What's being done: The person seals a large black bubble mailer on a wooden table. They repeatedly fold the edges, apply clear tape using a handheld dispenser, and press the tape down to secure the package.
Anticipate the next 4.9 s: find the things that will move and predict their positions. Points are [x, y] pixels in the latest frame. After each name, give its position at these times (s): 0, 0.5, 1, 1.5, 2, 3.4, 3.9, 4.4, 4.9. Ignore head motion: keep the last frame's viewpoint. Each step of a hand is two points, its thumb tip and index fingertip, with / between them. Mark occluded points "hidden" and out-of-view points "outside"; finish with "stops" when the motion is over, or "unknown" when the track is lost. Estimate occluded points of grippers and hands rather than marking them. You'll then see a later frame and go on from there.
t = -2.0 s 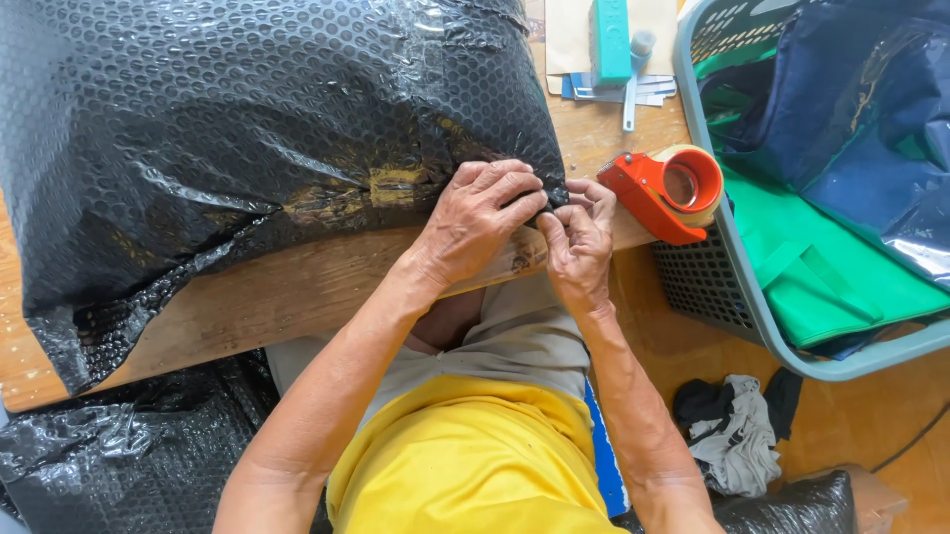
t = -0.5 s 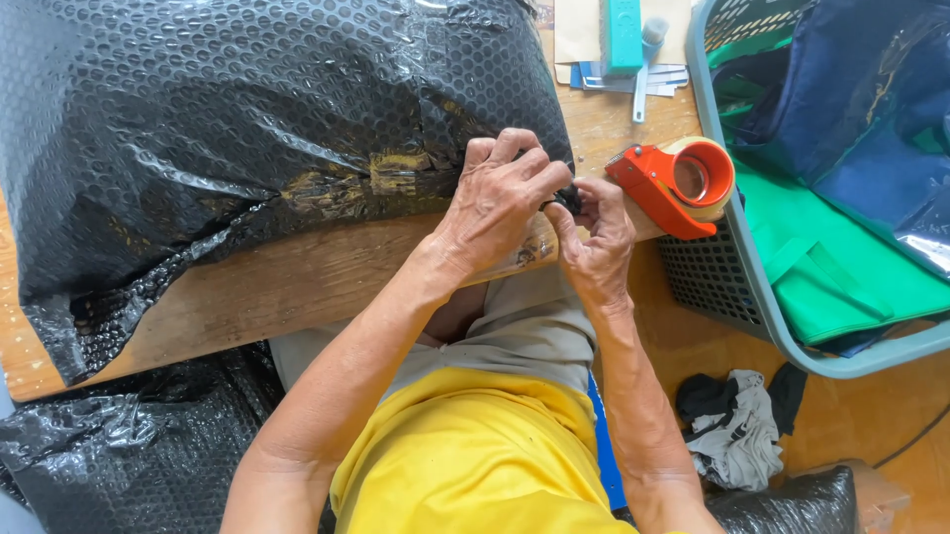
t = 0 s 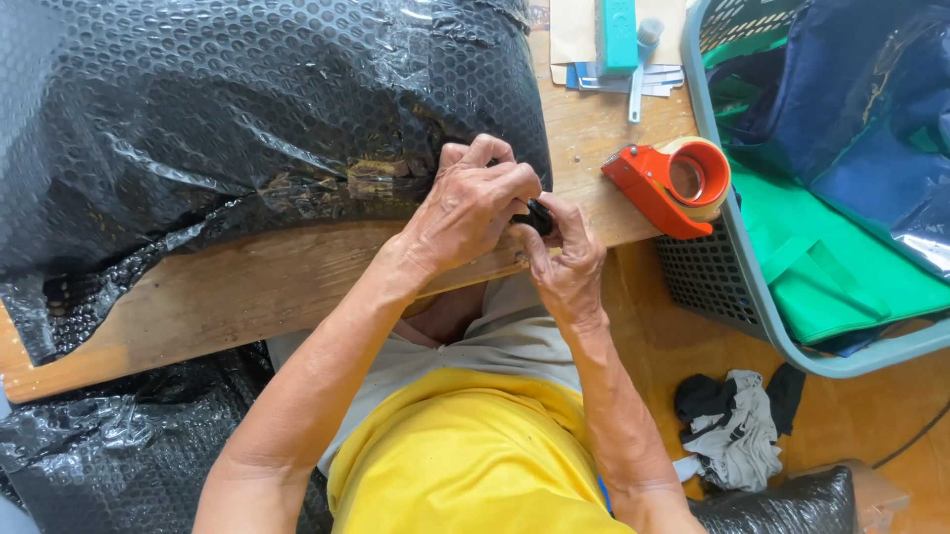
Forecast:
large black bubble mailer: [260, 111] [255, 113] [259, 113] [264, 118] [253, 166] stops
orange tape dispenser: [669, 185] [669, 185] [669, 185] [669, 185] [657, 204] [470, 355] stops
left hand: [531, 195]/[520, 202] [526, 176]/[531, 147] [525, 198]/[533, 198] [540, 195]/[531, 200] [508, 285]/[507, 261] [444, 304]/[432, 286] stops
right hand: [518, 224]/[543, 197] [536, 204]/[539, 204] [533, 203]/[537, 199] [612, 202]/[635, 183] [627, 235]/[666, 224] [474, 378]/[498, 365] [475, 384]/[498, 372] [467, 383]/[495, 362] [465, 382]/[493, 363]

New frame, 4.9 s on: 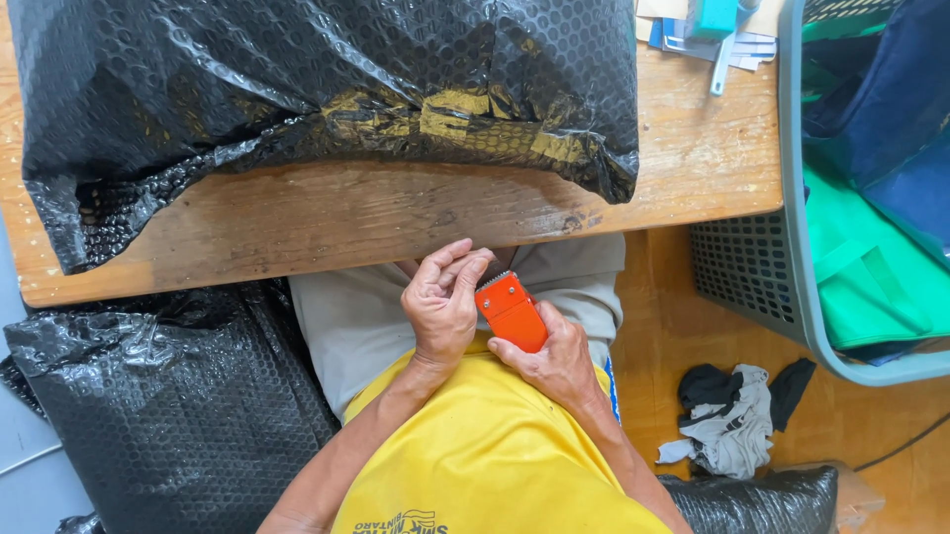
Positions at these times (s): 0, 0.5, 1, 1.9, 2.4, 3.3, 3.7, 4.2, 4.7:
large black bubble mailer: [327, 83] [327, 83] [327, 83] [327, 83] [327, 83] [327, 83] [327, 83] [351, 16] [350, 5]
orange tape dispenser: [511, 313] [513, 311] [547, 322] [648, 276] [742, 160] [773, 166] stops
piece of clear tape: hidden hidden hidden hidden [615, 233] [622, 258] [625, 218] [629, 175] [638, 159]
left hand: [482, 261]/[470, 241] [484, 264]/[473, 244] [558, 355]/[550, 293] [615, 296]/[614, 247] [538, 232]/[583, 184] [567, 264]/[599, 200] [588, 227]/[600, 188] [617, 181]/[610, 192] [615, 152]/[619, 166]
right hand: [495, 343]/[524, 328] [495, 342]/[526, 329] [514, 339]/[533, 331] [608, 290]/[647, 296] [691, 185]/[755, 166] [629, 253]/[633, 249] [747, 269]/[819, 236] [624, 178]/[722, 119] [659, 196]/[746, 173]

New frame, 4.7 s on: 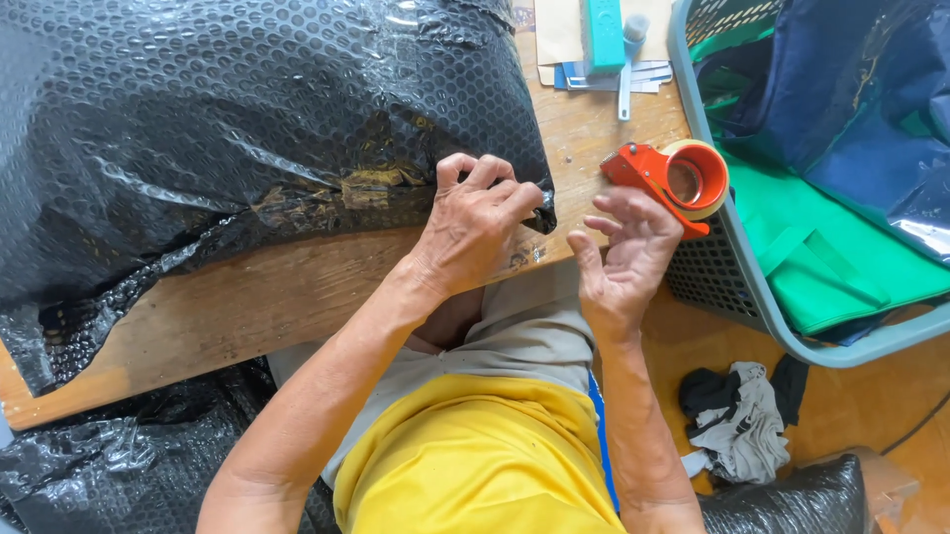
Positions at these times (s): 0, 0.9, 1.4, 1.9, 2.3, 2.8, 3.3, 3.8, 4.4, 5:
large black bubble mailer: [258, 119] [253, 119] [254, 117] [257, 117] [257, 116] [255, 110] [251, 103] stops
left hand: [521, 199]/[527, 211] [533, 194]/[527, 199] [521, 209]/[528, 189] [520, 213]/[531, 186] [519, 214]/[530, 187] [521, 208]/[544, 196] [525, 209]/[551, 176] [522, 204]/[552, 174] [504, 203]/[548, 150] [504, 196]/[546, 163]
right hand: [568, 231]/[637, 199] [527, 219]/[548, 222] [530, 219]/[617, 192] [530, 225]/[550, 193] [541, 208]/[550, 199] [540, 194]/[543, 199] [549, 194]/[540, 200] [535, 217]/[547, 208] [534, 211]/[539, 193] [528, 208]/[531, 192]

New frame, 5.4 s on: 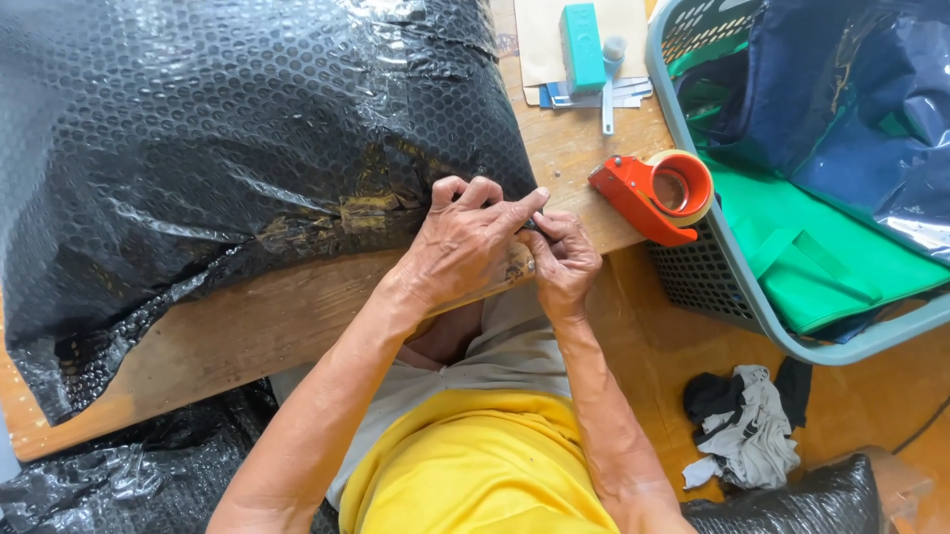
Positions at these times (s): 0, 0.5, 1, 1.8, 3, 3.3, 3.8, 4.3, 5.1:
large black bubble mailer: [255, 131] [257, 135] [259, 137] [245, 129] [371, 135] [373, 141] [350, 146] [321, 157] [331, 150]
orange tape dispenser: [655, 196] [655, 196] [655, 196] [655, 196] [635, 201] [604, 220] [595, 234] stops
left hand: [511, 231]/[547, 187] [511, 226]/[540, 190] [506, 214]/[534, 185] outside [172, 234]/[170, 235] [165, 232]/[170, 237] [206, 315]/[158, 284] [186, 375]/[177, 346] [231, 326]/[207, 333]
right hand: [522, 233]/[536, 217] [525, 233]/[540, 218] [525, 228]/[530, 217] [504, 216]/[533, 157] [622, 216]/[643, 192] [614, 237]/[610, 222] [429, 300]/[421, 277] [222, 367]/[221, 370] [214, 386]/[232, 392]

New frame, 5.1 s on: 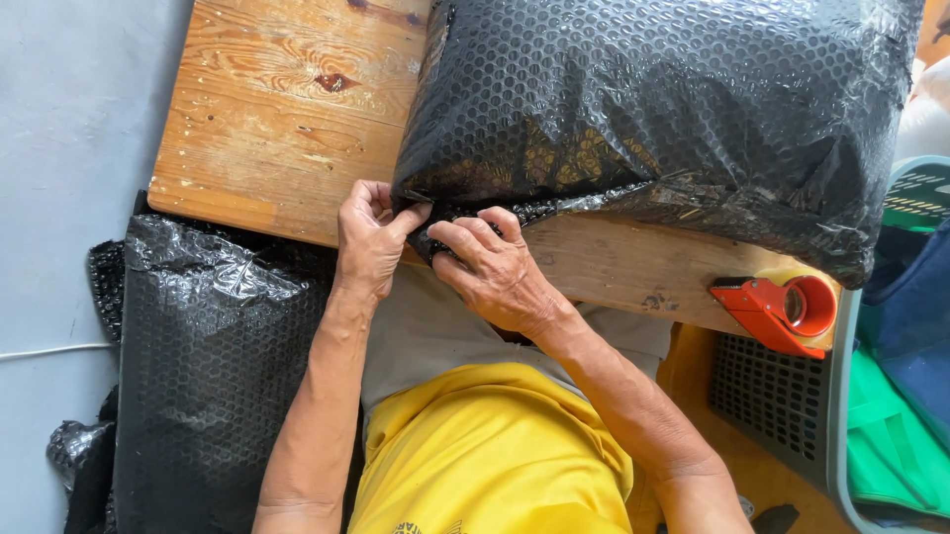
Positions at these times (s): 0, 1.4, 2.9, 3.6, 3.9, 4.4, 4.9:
left hand: [424, 204]/[398, 197] [419, 203]/[406, 203] [410, 203]/[387, 201] [411, 219]/[401, 202] [418, 218]/[397, 212] [421, 210]/[414, 201] [439, 217]/[413, 214]
right hand: [438, 252]/[441, 265] [433, 229]/[438, 237] [406, 197]/[421, 152] [447, 181]/[427, 148] [456, 169]/[429, 151] stops

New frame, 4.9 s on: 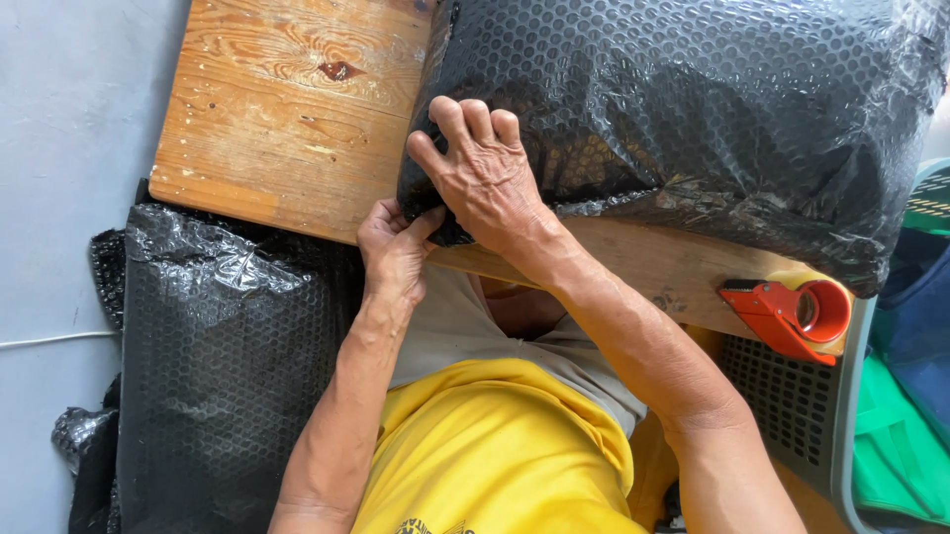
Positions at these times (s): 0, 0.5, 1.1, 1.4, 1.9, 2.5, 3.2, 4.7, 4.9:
large black bubble mailer: [680, 116] [677, 116] [681, 100] [678, 96] [678, 97] [681, 98] [671, 106] [662, 128] [663, 129]
orange tape dispenser: [787, 314] [787, 314] [787, 314] [787, 314] [787, 314] [787, 314] [787, 314] [560, 355] [545, 351]
left hand: [440, 210]/[413, 206] [436, 205]/[429, 190] [412, 196]/[385, 187] [413, 209]/[402, 197] [420, 198]/[415, 193] [439, 197]/[417, 175] [439, 176]/[422, 177] [422, 154]/[400, 155] [395, 199]/[361, 195]
right hand: [461, 156]/[430, 141] [442, 239]/[433, 202] [429, 220]/[442, 210] [420, 191]/[432, 185] [421, 194]/[432, 180] [422, 179]/[440, 174] [526, 145]/[522, 148] [565, 357]/[561, 355] [546, 360]/[548, 356]

